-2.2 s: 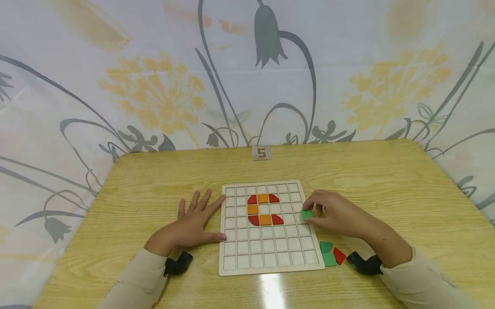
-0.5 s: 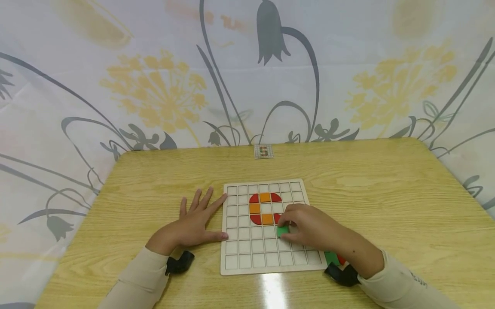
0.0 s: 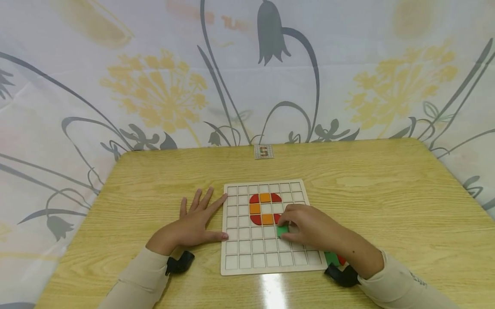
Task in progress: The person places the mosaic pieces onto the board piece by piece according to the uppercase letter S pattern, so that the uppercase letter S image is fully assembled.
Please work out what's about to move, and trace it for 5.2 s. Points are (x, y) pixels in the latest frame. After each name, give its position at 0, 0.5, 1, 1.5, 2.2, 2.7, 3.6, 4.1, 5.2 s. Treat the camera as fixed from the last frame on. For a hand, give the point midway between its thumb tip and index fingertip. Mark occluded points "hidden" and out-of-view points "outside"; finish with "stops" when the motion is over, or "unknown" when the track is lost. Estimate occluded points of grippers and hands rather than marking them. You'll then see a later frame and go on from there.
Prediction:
green quarter-circle tile: (328, 246) (328, 246) (328, 246) (328, 246) (328, 246) (328, 246) (328, 245) (328, 244) (325, 234)
right hand: (281, 232) (281, 232) (283, 231) (283, 230) (315, 225) (330, 239) (329, 242) (327, 243) (326, 233)

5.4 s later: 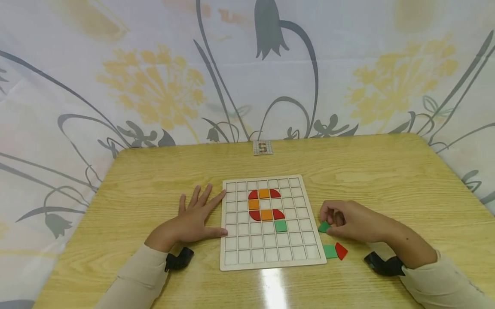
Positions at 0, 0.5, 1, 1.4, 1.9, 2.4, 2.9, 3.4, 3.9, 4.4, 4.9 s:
green quarter-circle tile: (324, 227) (322, 224) (310, 216) (294, 220) (285, 230) (283, 236) stops
right hand: (325, 227) (324, 222) (312, 214) (295, 218) (286, 229) (284, 233) (284, 236) (281, 238) (282, 238) (307, 233) (324, 244)

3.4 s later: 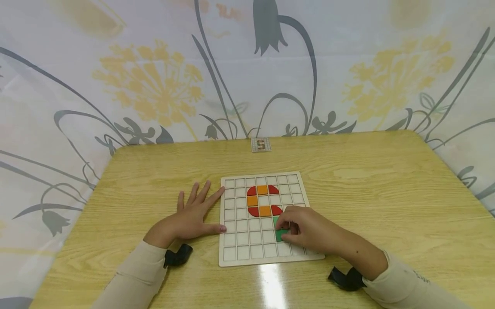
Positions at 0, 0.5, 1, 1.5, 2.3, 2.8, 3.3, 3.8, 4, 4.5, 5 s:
green square tile: (328, 248) (328, 248) (328, 248) (328, 248) (326, 241) (327, 236) (316, 224) (297, 223) (291, 222) (275, 229) (270, 235)
right hand: (279, 235) (281, 234) (305, 229) (322, 239) (325, 243) (322, 237) (312, 226) (294, 227) (289, 226) (272, 233) (267, 238)

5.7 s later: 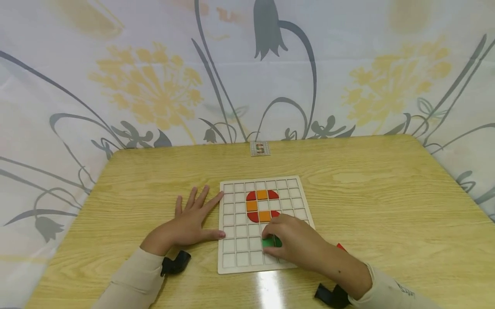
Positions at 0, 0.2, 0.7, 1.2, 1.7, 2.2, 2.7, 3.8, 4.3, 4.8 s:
red quarter-circle tile: (341, 247) (341, 247) (341, 247) (341, 247) (341, 247) (341, 247) (341, 247) (344, 251) (340, 247) (332, 238)
right hand: (265, 247) (266, 247) (267, 246) (266, 245) (267, 244) (268, 244) (297, 228) (340, 248) (337, 245) (329, 237)

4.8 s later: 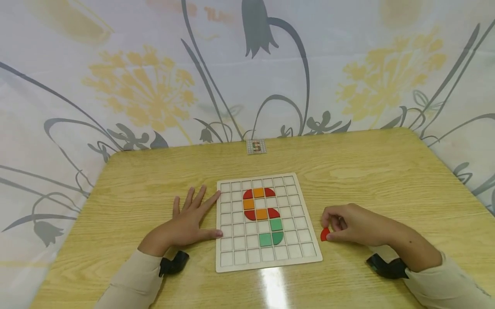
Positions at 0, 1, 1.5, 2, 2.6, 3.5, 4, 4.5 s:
red quarter-circle tile: (325, 234) (324, 231) (324, 230) (319, 211) (294, 196) (262, 193) (252, 210) (249, 223)
right hand: (325, 233) (323, 230) (324, 229) (320, 213) (293, 197) (263, 192) (252, 208) (250, 220)

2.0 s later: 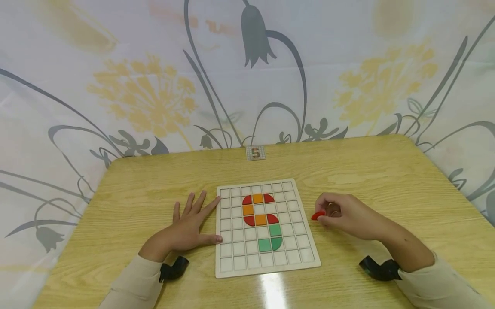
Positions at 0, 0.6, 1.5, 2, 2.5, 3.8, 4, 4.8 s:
red quarter-circle tile: (317, 215) (293, 201) (261, 197) (251, 214) (249, 227) (252, 240) stops
right hand: (318, 218) (291, 201) (262, 197) (252, 213) (249, 224) (250, 240) (249, 240) (249, 244)

